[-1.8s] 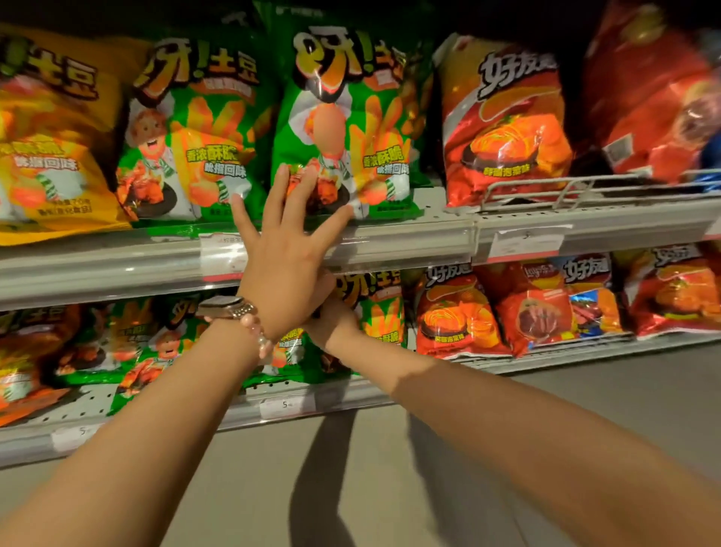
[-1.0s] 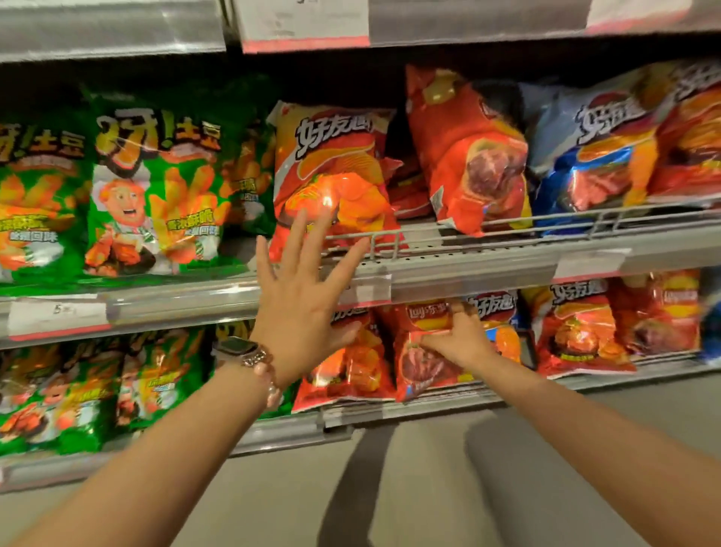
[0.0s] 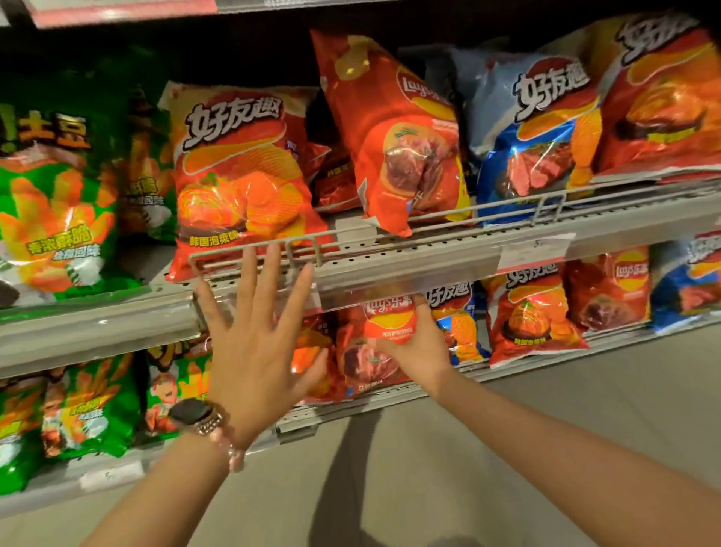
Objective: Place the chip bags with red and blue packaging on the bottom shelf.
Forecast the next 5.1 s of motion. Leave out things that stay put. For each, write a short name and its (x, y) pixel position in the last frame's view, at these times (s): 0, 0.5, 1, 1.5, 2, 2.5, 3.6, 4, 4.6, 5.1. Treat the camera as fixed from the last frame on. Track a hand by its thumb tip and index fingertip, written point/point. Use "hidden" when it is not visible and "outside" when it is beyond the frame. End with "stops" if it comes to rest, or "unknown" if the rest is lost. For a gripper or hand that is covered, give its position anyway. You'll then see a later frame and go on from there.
red Lay's chip bag: (377, 344) (397, 370) (414, 372) (448, 355) (446, 362) (438, 369) (300, 420) (300, 415) (481, 386) (621, 355)
orange-red Haoyouqu chip bag: (533, 312) (533, 312) (533, 312) (535, 311) (521, 311) (524, 307) (384, 336) (370, 335) (355, 340) (355, 340)
left hand: (326, 340)/(306, 257) (396, 362)/(359, 338) (434, 367)/(399, 349) (466, 335)/(429, 324) (466, 348)/(424, 336) (461, 362)/(421, 350) (311, 419)/(290, 397) (312, 418)/(292, 394) (513, 390)/(463, 364) (668, 355)/(602, 335)
right hand: (365, 345)/(395, 301) (379, 391)/(415, 332) (443, 372)/(451, 315) (526, 304)/(546, 271) (516, 304)/(536, 299) (516, 301)/(524, 299) (376, 320)/(405, 306) (362, 321)/(386, 327) (495, 383)/(473, 329) (640, 363)/(617, 316)

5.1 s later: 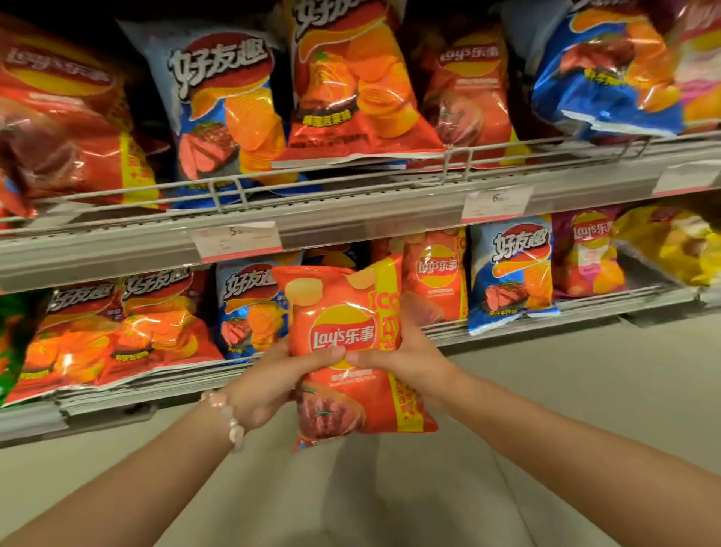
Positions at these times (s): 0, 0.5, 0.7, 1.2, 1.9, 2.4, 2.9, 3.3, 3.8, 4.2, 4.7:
red Lay's chip bag: (349, 352) (453, 328) (530, 314) (609, 299) (551, 296) (497, 297) (501, 299) (521, 270) (511, 270) (503, 274) (500, 273)
blue Haoyouqu chip bag: (513, 273) (513, 273) (513, 273) (489, 269) (369, 299) (312, 301) (329, 296) (334, 324) stops
left hand: (351, 353)/(342, 331) (398, 279)/(416, 302) (457, 277)/(453, 277) (528, 275)/(481, 262) (387, 303)/(362, 282) (324, 301)/(293, 293) (340, 303)/(304, 292) (422, 262)/(467, 193) (400, 220)/(477, 179) (406, 216)/(477, 178) (421, 231)/(467, 114)
right hand: (344, 360)/(365, 312) (461, 335)/(475, 294) (543, 328)/(546, 285) (621, 307)/(629, 271) (558, 307)/(569, 267) (497, 304)/(511, 268) (501, 301)/(517, 269) (524, 261)/(542, 234) (519, 259)/(533, 241) (513, 259)/(542, 248) (497, 263)/(522, 224)

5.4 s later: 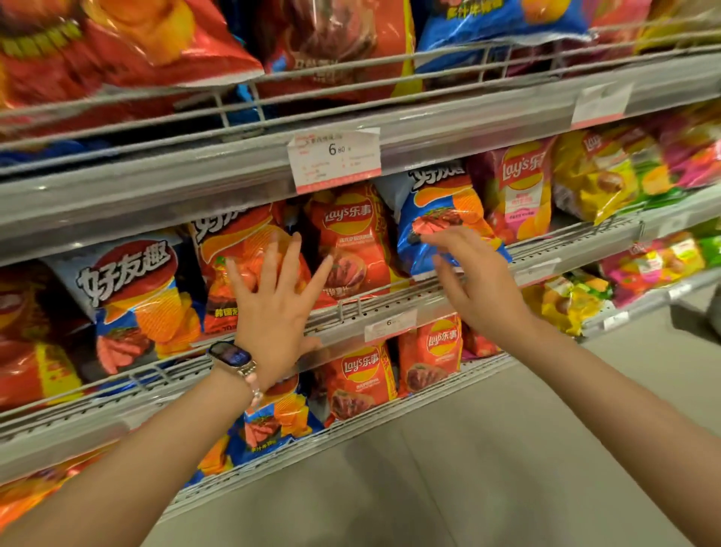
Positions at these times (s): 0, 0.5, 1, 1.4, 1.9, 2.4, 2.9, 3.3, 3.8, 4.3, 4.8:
blue Haoyouqu chip bag: (445, 217) (441, 221) (435, 223) (405, 228) (392, 241) (317, 255) (271, 269) (264, 269) stops
orange-red Haoyouqu chip bag: (248, 259) (248, 259) (248, 259) (259, 268) (252, 269) (169, 317) (107, 335) (116, 338) (107, 343) (105, 350) (73, 349)
red Lay's chip bag: (28, 344) (28, 344) (28, 344) (28, 344) (28, 344) (28, 344) (28, 344) (28, 344) (28, 344) (14, 335) outside
left hand: (312, 359)/(316, 259) (310, 363)/(300, 267) (319, 324)/(289, 257) (287, 256)/(199, 224) (283, 271)/(202, 226) (191, 349)/(94, 234) (150, 378)/(12, 255) (156, 379)/(9, 274) (77, 430)/outside outside outside
right hand: (438, 258)/(424, 240) (433, 215)/(477, 180) (428, 208)/(446, 205) (402, 205)/(418, 194) (390, 226)/(409, 213) (306, 231)/(333, 222) (257, 263)/(305, 240) (110, 351)/(188, 249) (102, 367)/(159, 261) (99, 378)/(128, 277) (52, 388)/(99, 276)

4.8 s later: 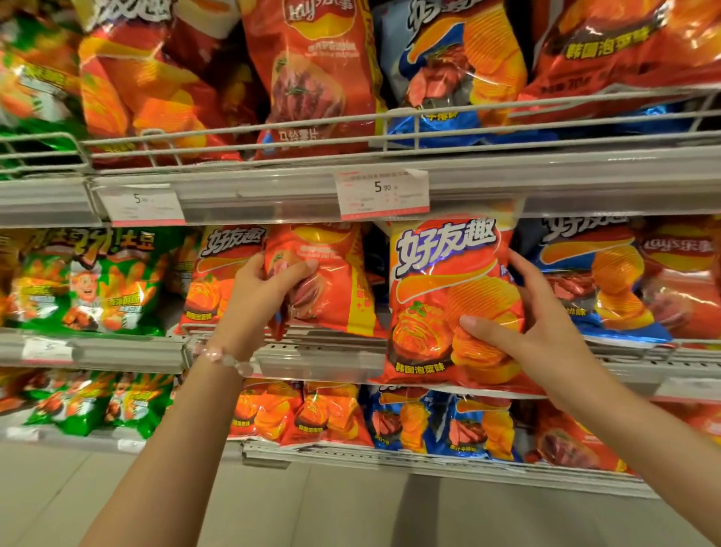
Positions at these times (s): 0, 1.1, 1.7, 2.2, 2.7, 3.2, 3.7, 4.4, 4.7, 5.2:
orange-red Haoyouqu chip bag: (453, 299) (329, 277) (335, 278) stops
red Lay's chip bag: (321, 280) (218, 333) (426, 352) (638, 350) outside outside outside outside outside outside
left hand: (316, 262)/(297, 254) (200, 370)/(188, 329) (444, 409)/(403, 342) (719, 436)/(584, 315) (635, 389)/(648, 265) (582, 397)/(602, 294) (586, 402)/(598, 297) (708, 231)/outside (685, 228)/outside (661, 253)/(666, 109)
right hand: (469, 326)/(500, 245) (323, 270)/(363, 239) (446, 344)/(500, 276) (676, 346)/(720, 283) outside outside outside outside outside outside

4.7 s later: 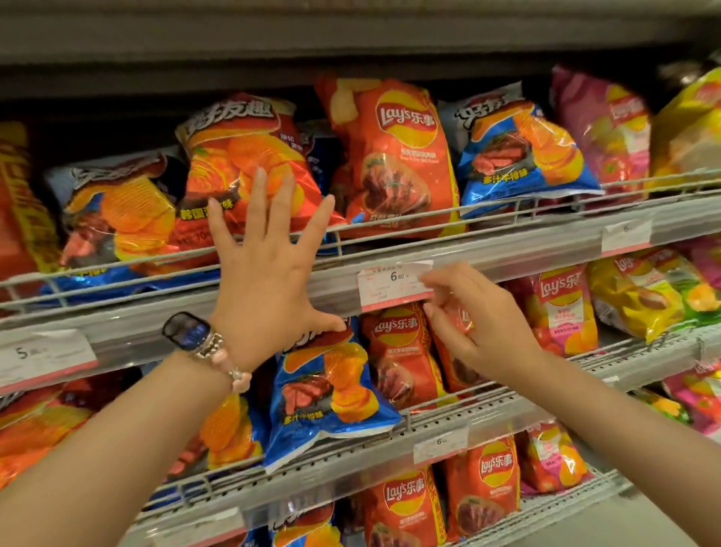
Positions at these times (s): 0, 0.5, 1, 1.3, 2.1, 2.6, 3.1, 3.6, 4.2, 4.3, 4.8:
blue Haoyouqu chip bag: (520, 152) (520, 152) (520, 152) (495, 151) (518, 105) (485, 79) (453, 55) (250, 50) (268, 111) (266, 114) outside
orange-red Haoyouqu chip bag: (246, 169) (246, 169) (246, 169) (246, 169) (246, 169) (257, 174) (190, 129) outside outside (6, 154) (108, 147)
left hand: (343, 329)/(320, 199) (334, 353)/(311, 240) (336, 357)/(306, 252) (343, 338)/(308, 236) (369, 298)/(320, 202) (286, 189)/(204, 131) (196, 116)/(115, 58) outside outside outside (113, 163)/outside
right hand: (429, 301)/(420, 279) (380, 157)/(413, 96) (451, 125)/(446, 91) (486, 156)/(517, 101) (510, 120)/(550, 61) (472, 117)/(502, 42) (428, 128)/(449, 47) (234, 127)/(285, 68) (244, 190)/(280, 129) (241, 198)/(280, 137) (172, 114)/(242, 86)

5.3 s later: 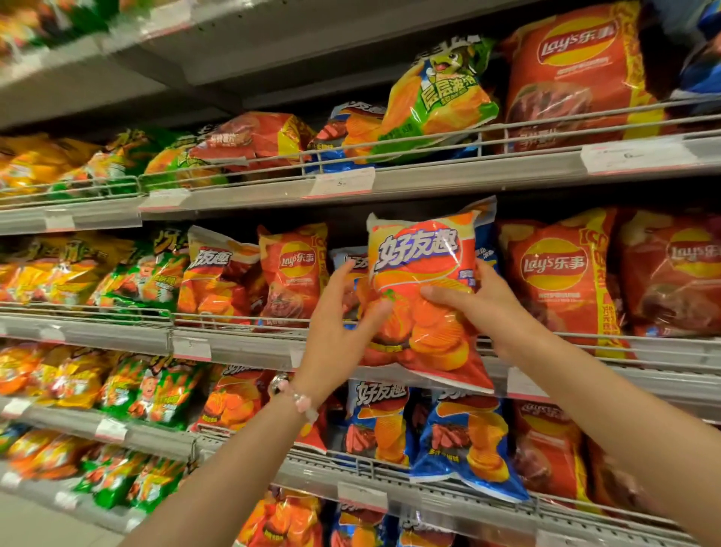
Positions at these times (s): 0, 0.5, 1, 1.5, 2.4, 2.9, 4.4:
orange-red Haoyouqu chip bag: (426, 299) (422, 295) (422, 290) (378, 284) (277, 268) (294, 274) (294, 274)
red Lay's chip bag: (293, 274) (298, 271) (291, 254) (246, 267) (180, 279) (224, 290) outside
left hand: (392, 301)/(361, 258) (323, 294)/(273, 261) (303, 276)/(264, 230) (248, 275)/(215, 235) (179, 298)/(146, 258) (222, 319)/(188, 272) (578, 390)/(580, 272)
right hand: (419, 290)/(446, 260) (423, 289)/(451, 255) (422, 278)/(459, 247) (374, 275)/(412, 251) (275, 270)/(312, 252) (287, 250)/(313, 251) outside

